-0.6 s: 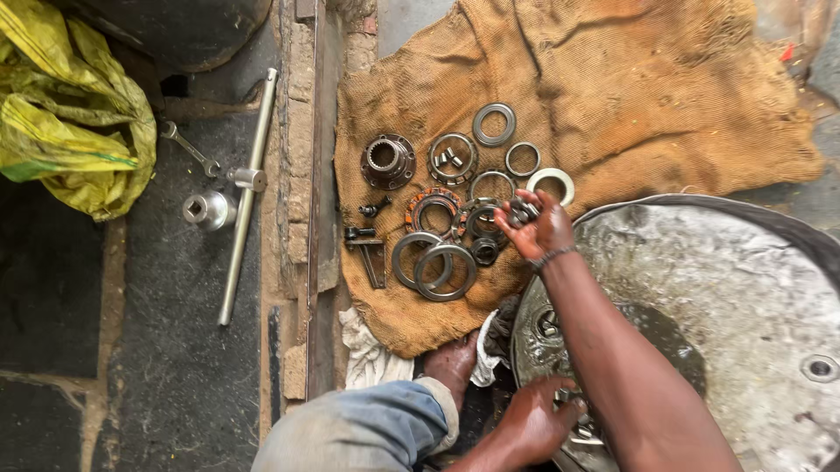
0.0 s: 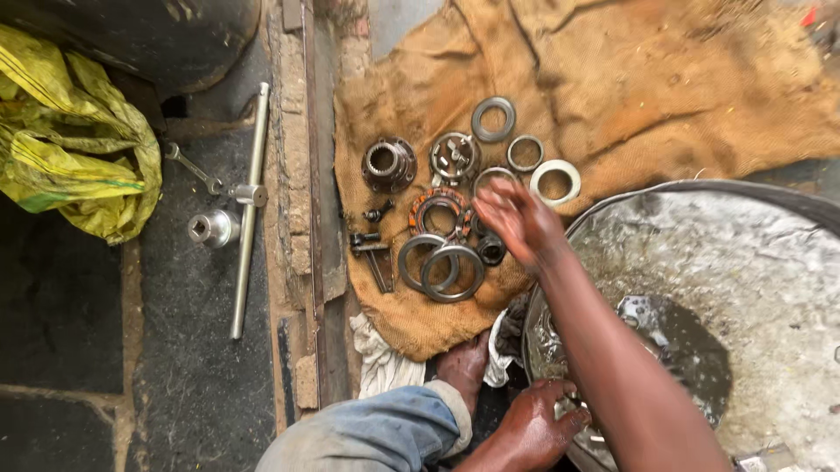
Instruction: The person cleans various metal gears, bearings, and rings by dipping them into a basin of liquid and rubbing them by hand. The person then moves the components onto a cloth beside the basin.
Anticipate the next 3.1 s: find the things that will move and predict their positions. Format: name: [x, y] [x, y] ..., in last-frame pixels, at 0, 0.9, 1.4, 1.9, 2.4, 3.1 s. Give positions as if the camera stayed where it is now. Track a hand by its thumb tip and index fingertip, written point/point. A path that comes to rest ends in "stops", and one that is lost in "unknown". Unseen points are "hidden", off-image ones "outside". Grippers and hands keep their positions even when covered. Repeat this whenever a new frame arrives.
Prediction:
steel pinion gear shaft: hidden [652, 426] [722, 455] [778, 412] stops
large round metal basin: [709, 334] [709, 334] [707, 360] [709, 362] [720, 362] [708, 359]
left hand: [586, 418]/[573, 388] [575, 413]/[570, 389] [580, 424]/[574, 399] [576, 423]/[566, 398] [571, 418]/[564, 398] [568, 406]/[558, 390]
right hand: [521, 185]/[496, 185] [660, 393]/[657, 397] [751, 340]/[743, 345] [613, 389]/[657, 367] [574, 414]/[593, 394] [580, 456]/[582, 436]

